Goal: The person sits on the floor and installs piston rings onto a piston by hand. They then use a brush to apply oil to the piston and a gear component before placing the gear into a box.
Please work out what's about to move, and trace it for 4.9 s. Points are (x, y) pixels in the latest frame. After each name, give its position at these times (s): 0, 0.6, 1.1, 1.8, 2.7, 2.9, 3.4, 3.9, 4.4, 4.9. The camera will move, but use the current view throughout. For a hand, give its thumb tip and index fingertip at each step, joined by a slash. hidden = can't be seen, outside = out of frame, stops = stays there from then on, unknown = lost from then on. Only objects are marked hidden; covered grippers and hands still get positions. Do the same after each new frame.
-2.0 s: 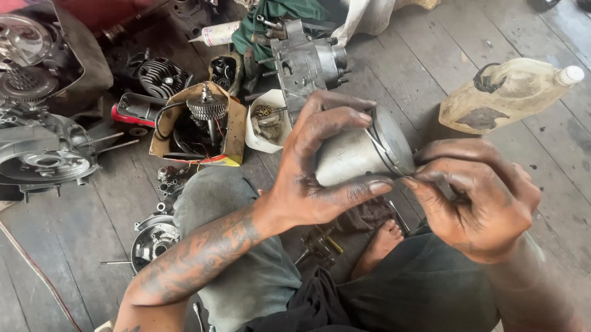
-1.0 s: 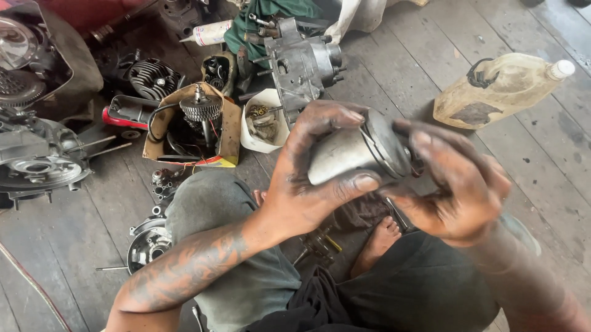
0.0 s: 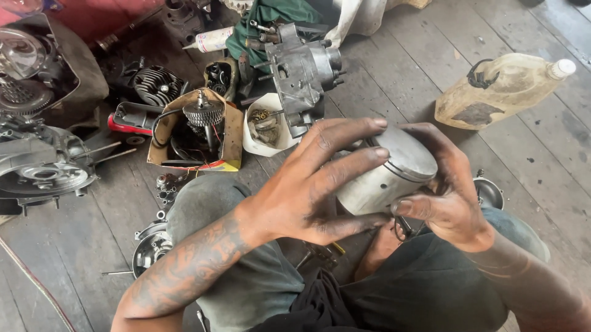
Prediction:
metal piston with rings and connecting rod: (388, 172) (379, 166) (383, 154) (367, 151) (371, 160) (369, 163) (361, 157) (352, 152) (276, 104) (310, 111)
left hand: (382, 216)/(382, 154) (353, 216)/(367, 151) (380, 215)/(367, 114) (361, 208)/(368, 103) (386, 202)/(359, 114) (384, 205)/(356, 118) (367, 199)/(359, 114) (322, 167)/(353, 116) (248, 111)/(298, 73) (280, 125)/(313, 101)
right hand: (398, 210)/(392, 136) (384, 205)/(385, 134) (396, 194)/(397, 122) (401, 176)/(398, 136) (421, 151)/(425, 147) (411, 154)/(419, 149) (483, 149)/(498, 139) (388, 164)/(402, 128) (387, 147)/(374, 147) (358, 145)/(349, 135)

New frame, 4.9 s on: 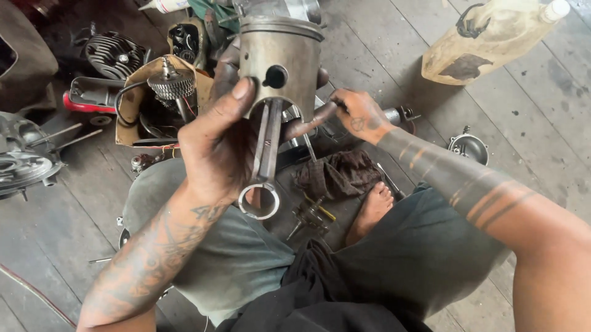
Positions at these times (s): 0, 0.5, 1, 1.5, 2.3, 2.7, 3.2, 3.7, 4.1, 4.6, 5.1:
metal piston with rings and connecting rod: (279, 69) (289, 90) (339, 123) (340, 122) (336, 128) (335, 142) (341, 142) (345, 145) (335, 144) (348, 146) (340, 189)
left hand: (243, 88)/(283, 58) (297, 139)/(298, 65) (368, 179)/(343, 79) (363, 168)/(336, 82) (354, 180)/(348, 98) (329, 186)/(363, 114) (334, 172)/(357, 114) (330, 157)/(327, 112) (325, 180)/(355, 116) (339, 191)/(326, 81) (329, 219)/(349, 108)
right hand: (344, 112)/(333, 102) (353, 75)/(353, 61) (392, 130)/(388, 77) (381, 147)/(380, 101) (368, 156)/(371, 106) (382, 128)/(393, 118) (383, 127)/(394, 121) (387, 130)/(395, 130) (376, 125)/(383, 119) (376, 182)/(350, 100) (373, 224)/(347, 167)

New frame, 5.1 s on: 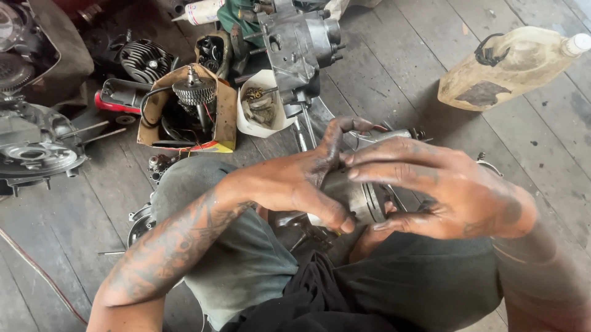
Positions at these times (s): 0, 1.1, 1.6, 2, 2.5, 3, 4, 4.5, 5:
metal piston with rings and connecting rod: (351, 198) (356, 164) (356, 164) (354, 160) (361, 153) (356, 178) (349, 211) (342, 224) (330, 230)
left hand: (340, 226)/(365, 122) (344, 203)/(349, 139) (347, 207)/(345, 140) (355, 204)/(342, 133) (367, 199)/(345, 126) (353, 215)/(359, 144) (332, 252)/(357, 175) (321, 243)/(369, 183) (308, 243)/(351, 202)
right hand: (380, 236)/(359, 177) (387, 202)/(390, 130) (386, 202)/(383, 125) (396, 194)/(379, 119) (408, 188)/(389, 114) (395, 217)/(391, 138) (407, 198)/(395, 184) (397, 220)/(383, 208) (372, 243)/(374, 231)

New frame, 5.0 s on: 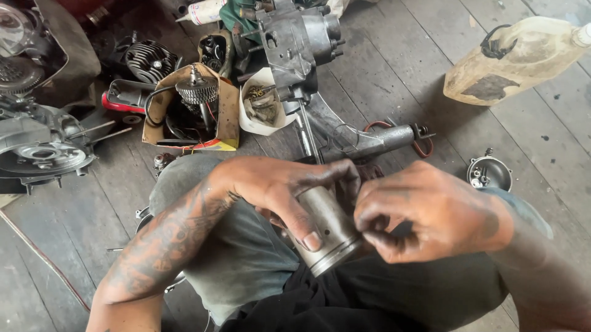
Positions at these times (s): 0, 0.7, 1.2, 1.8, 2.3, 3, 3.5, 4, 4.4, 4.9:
metal piston with rings and connecting rod: (325, 229) (343, 152) (328, 217) (328, 266) (346, 202) (331, 197) (324, 214) (332, 213) (333, 217) (343, 238)
left hand: (301, 242)/(347, 200) (331, 181)/(336, 127) (304, 243)/(340, 177) (301, 289)/(338, 250) (314, 215)/(369, 173) (314, 205)/(357, 171) (309, 232)/(340, 155) (314, 229)/(351, 162) (310, 230)/(360, 201) (313, 258)/(371, 232)
right hand: (368, 241)/(368, 229) (366, 185)/(370, 114) (372, 224)/(365, 214) (365, 288)/(357, 267) (399, 207)/(390, 194) (379, 209)/(373, 196) (364, 230)/(355, 219) (373, 223)/(368, 216) (375, 228)/(375, 223) (393, 220)/(391, 211)

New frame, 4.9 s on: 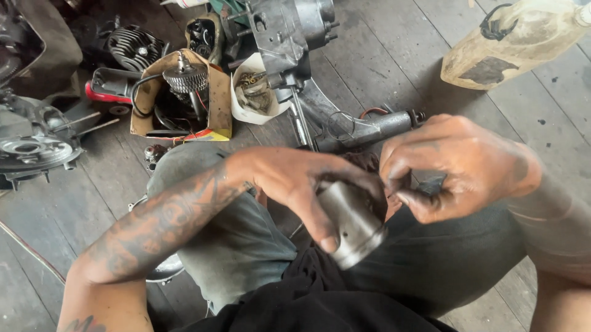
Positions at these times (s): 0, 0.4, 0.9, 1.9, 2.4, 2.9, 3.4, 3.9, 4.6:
metal piston with rings and connecting rod: (351, 223) (363, 124) (410, 95) (386, 147) (386, 178) (387, 187) (382, 177) (382, 178) (375, 179)
left hand: (321, 243)/(378, 216) (371, 175)/(362, 89) (380, 164)/(355, 57) (332, 129)/(336, 111) (339, 174)/(376, 154) (352, 178)/(369, 174) (348, 176)/(359, 167) (350, 179)/(365, 172) (350, 177)/(364, 177)
right hand: (402, 205)/(401, 194) (395, 181)/(391, 57) (433, 120)/(417, 33) (414, 164)/(388, 79) (393, 195)/(362, 135) (384, 212)/(352, 149) (385, 197)/(363, 126) (381, 179)/(349, 132) (370, 187)/(358, 127)

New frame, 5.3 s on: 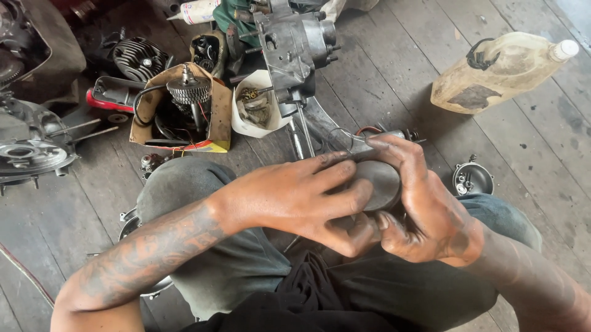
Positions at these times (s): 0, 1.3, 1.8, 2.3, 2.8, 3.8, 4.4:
metal piston with rings and connecting rod: (375, 189) (386, 187) (407, 185) (401, 152) (329, 161) (335, 162) (334, 156)
left hand: (347, 194)/(358, 221) (359, 196)/(378, 229) (373, 185)/(391, 220) (389, 215)/(366, 104) (298, 200)/(343, 112) (349, 202)/(330, 120) (347, 187)/(312, 108)
right hand: (376, 217)/(374, 139) (391, 222)/(395, 145) (428, 216)/(431, 131) (423, 181)/(460, 111) (393, 148)/(401, 134) (368, 173)/(370, 153) (370, 157)/(374, 153)

